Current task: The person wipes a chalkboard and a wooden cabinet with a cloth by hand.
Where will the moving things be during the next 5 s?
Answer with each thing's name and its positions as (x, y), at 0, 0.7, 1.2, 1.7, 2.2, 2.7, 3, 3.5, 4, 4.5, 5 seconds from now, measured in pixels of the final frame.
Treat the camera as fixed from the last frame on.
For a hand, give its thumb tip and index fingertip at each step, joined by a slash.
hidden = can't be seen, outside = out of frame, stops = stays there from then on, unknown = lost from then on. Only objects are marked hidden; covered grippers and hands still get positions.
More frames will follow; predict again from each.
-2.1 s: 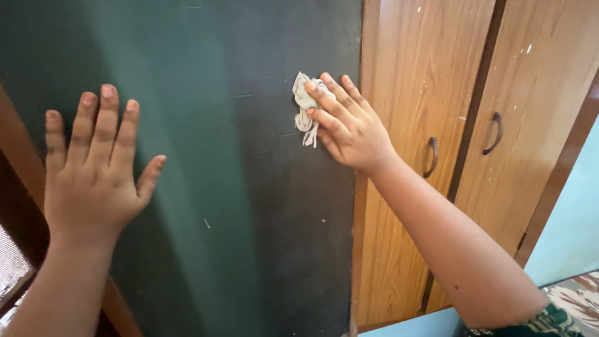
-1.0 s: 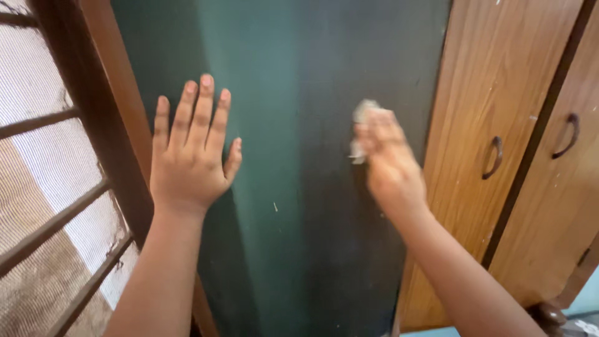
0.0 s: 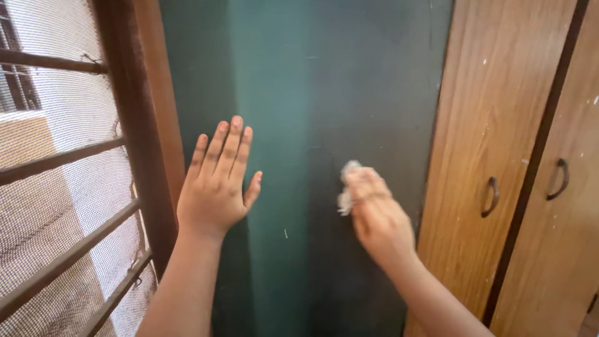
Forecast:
small white cloth: (350, 184) (393, 127) (385, 122) (386, 113) (343, 135) (409, 157) (298, 187) (296, 197) (275, 184) (306, 171) (322, 188)
left hand: (258, 172)/(246, 130) (257, 173)/(246, 132) (256, 172)/(246, 130) (255, 169)/(247, 129) (256, 169)/(247, 128) (259, 165)/(249, 129) (259, 179)/(245, 140) (260, 200)/(243, 160) (245, 195)/(229, 159) stops
right hand: (359, 199)/(353, 171) (389, 148)/(396, 114) (385, 148)/(389, 110) (386, 135)/(389, 102) (341, 158)/(346, 127) (405, 174)/(416, 145) (306, 209)/(294, 186) (307, 219)/(299, 191) (275, 210)/(262, 181) (308, 194)/(296, 168) (328, 206)/(313, 184)

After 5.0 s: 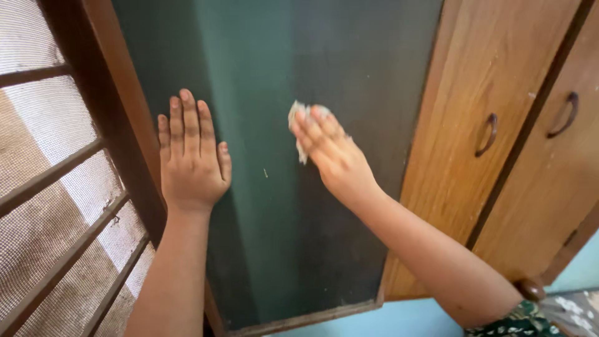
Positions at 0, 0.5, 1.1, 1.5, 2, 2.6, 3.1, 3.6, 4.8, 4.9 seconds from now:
small white cloth: (305, 127) (354, 135) (383, 133) (383, 124) (374, 123) (343, 147) (311, 147) (285, 160) (221, 114) (227, 118)
left hand: (220, 141)/(198, 101) (219, 140)/(198, 100) (219, 142)/(198, 102) (216, 141)/(195, 101) (214, 139)/(193, 99) (214, 139)/(193, 99) (215, 138)/(193, 96) (215, 138)/(194, 97) (225, 139)/(222, 108) (223, 139)/(224, 108)
right hand: (312, 146)/(294, 123) (365, 156)/(350, 130) (390, 150)/(385, 117) (389, 153)/(384, 115) (381, 150)/(375, 115) (355, 162)/(336, 136) (320, 155)/(303, 136) (290, 174)/(273, 154) (240, 142)/(223, 113) (294, 125)/(280, 85)

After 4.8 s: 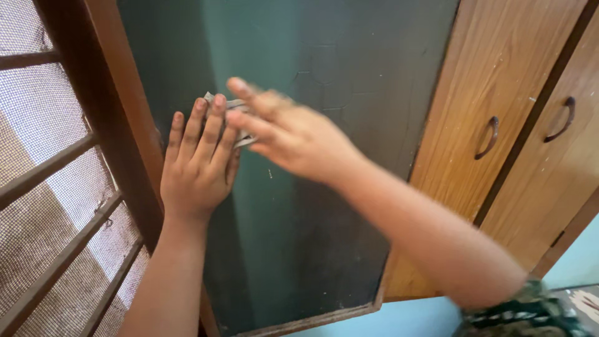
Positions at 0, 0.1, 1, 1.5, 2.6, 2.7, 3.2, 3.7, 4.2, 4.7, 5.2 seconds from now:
small white cloth: (232, 116) (238, 120) (364, 128) (370, 88) (342, 97) (306, 67) (336, 126) (310, 128) (245, 102) (226, 93) (243, 140)
left hand: (236, 143)/(233, 110) (234, 142)/(235, 110) (350, 142)/(363, 114) (350, 102)/(362, 70) (320, 109)/(329, 85) (298, 80)/(310, 59) (316, 126)/(319, 102) (290, 137)/(307, 117) (227, 119)/(235, 91) (207, 110)/(213, 87) (216, 142)/(227, 123)
right hand: (252, 147)/(240, 117) (307, 129)/(295, 88) (402, 84)/(405, 48) (401, 89)/(407, 50) (396, 88)/(410, 50) stops

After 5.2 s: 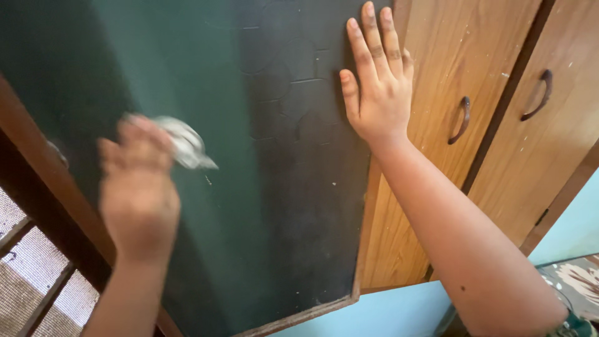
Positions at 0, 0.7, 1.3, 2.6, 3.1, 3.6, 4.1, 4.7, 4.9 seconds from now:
small white cloth: (178, 143) (116, 108) (129, 86) (211, 88) (221, 118) (249, 172) (149, 141) (244, 133) (277, 116)
left hand: (144, 149)/(153, 126) (106, 136)/(106, 105) (129, 106)/(114, 79) (201, 114)/(197, 75) (208, 134)/(212, 106) (217, 179)/(226, 163) (127, 155)/(130, 131) (225, 143)/(223, 98) (269, 143)/(267, 86)
right hand: (344, 66)/(354, 22) (326, 94)/(338, 41) (309, 142)/(291, 97) (309, 145)/(292, 100) (311, 144)/(294, 100) (312, 139)/(296, 96) (310, 140)/(295, 97) (302, 146)/(296, 95) (277, 155)/(266, 127)

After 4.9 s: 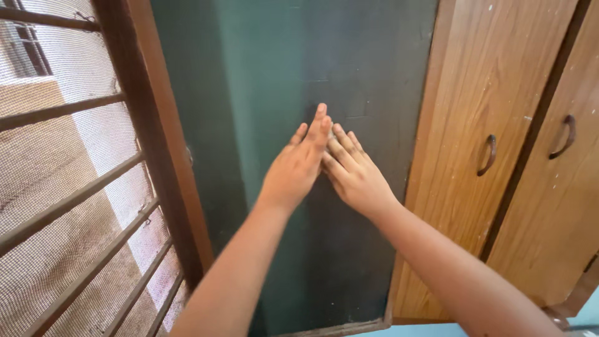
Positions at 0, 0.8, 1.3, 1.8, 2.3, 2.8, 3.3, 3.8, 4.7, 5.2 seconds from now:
small white cloth: (330, 139) (381, 108) (366, 141) (327, 179) (306, 204) (297, 202) (341, 199) (353, 196) (369, 188) (330, 188)
left hand: (323, 159)/(327, 117) (243, 157)/(207, 123) (239, 157)/(207, 122) (242, 162)/(211, 125) (247, 210)/(220, 179) (246, 209)/(220, 177) (247, 210)/(231, 179) (248, 208)/(233, 176) stops
right hand: (327, 169)/(321, 148) (381, 126)/(378, 97) (363, 162)/(357, 137) (328, 194)/(319, 183) (313, 219)/(303, 202) (297, 218)/(291, 199) (333, 217)/(336, 193) (342, 216)/(341, 192) (363, 213)/(360, 183) (324, 215)/(313, 189)

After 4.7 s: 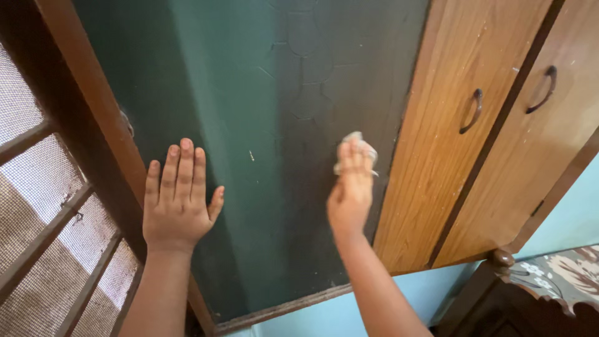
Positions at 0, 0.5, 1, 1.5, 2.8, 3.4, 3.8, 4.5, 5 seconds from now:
small white cloth: (356, 154) (313, 157) (370, 169) (366, 183) (336, 158) (332, 179) (315, 168) (245, 194) (251, 192)
left hand: (219, 185)/(198, 148) (218, 183)/(197, 146) (216, 184)/(195, 148) (215, 186)/(193, 150) (214, 186)/(191, 150) (215, 187)/(192, 150) (214, 186)/(191, 150) (190, 179)/(150, 146) (196, 176)/(151, 145)
right hand: (349, 182)/(346, 149) (308, 187)/(295, 159) (363, 186)/(362, 160) (362, 196)/(362, 173) (333, 180)/(321, 158) (325, 195)/(316, 173) (307, 186)/(295, 164) (248, 216)/(227, 199) (251, 211)/(225, 194)

